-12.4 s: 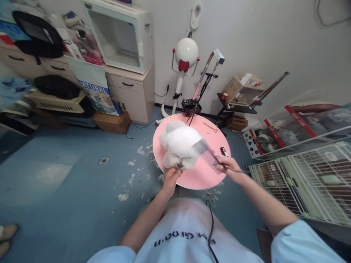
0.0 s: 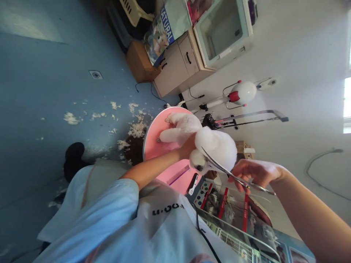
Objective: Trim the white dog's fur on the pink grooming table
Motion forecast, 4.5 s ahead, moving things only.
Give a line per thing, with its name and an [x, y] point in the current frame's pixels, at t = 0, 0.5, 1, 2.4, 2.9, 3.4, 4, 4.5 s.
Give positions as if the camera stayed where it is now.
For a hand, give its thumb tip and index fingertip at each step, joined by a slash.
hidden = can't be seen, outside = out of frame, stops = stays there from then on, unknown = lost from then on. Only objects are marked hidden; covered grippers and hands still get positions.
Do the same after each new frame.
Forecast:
curved silver grooming scissors: [233, 176] [225, 177] [218, 179] [208, 173] [208, 171] [221, 173] [214, 167] [213, 162]
right hand: [258, 196]/[232, 185] [244, 202]/[225, 190] [229, 199]/[220, 190] [208, 187]/[208, 184] [205, 185]/[207, 183] [228, 189]/[228, 188] [221, 179]/[223, 176] [221, 173]/[210, 174]

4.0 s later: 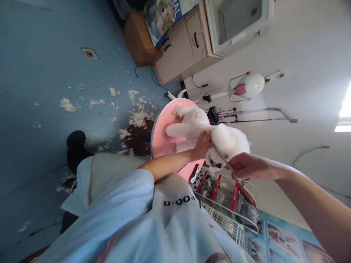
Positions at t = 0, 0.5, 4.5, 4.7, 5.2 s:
curved silver grooming scissors: [230, 168] [229, 164] [194, 185] [188, 176] [240, 173]
purple metal comb: hidden hidden [199, 176] [190, 170] [194, 175]
fluffy white dog: [211, 135] [212, 135] [214, 143] [219, 142] [217, 141]
left hand: [215, 152]/[217, 141] [217, 152]/[218, 139] [209, 166]/[203, 164] [215, 165]/[209, 165] [214, 164]/[209, 166]
right hand: [237, 180]/[238, 177] [240, 176]/[225, 173] [193, 179]/[188, 178] [188, 174]/[184, 176] [236, 180]/[229, 174]

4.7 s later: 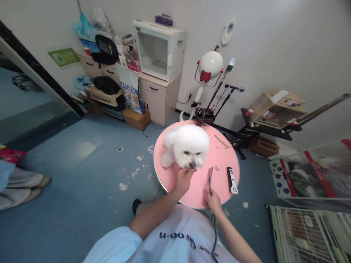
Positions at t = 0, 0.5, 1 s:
curved silver grooming scissors: [211, 191] [223, 159] [190, 154]
purple metal comb: [210, 183] [194, 190] [194, 190]
fluffy white dog: [186, 146] [181, 147] [176, 148]
left hand: [195, 169]/[195, 172] [190, 170]/[192, 174] [187, 173]/[190, 177]
right hand: [207, 189]/[208, 193] [221, 172]/[217, 168] [209, 156]/[202, 157]

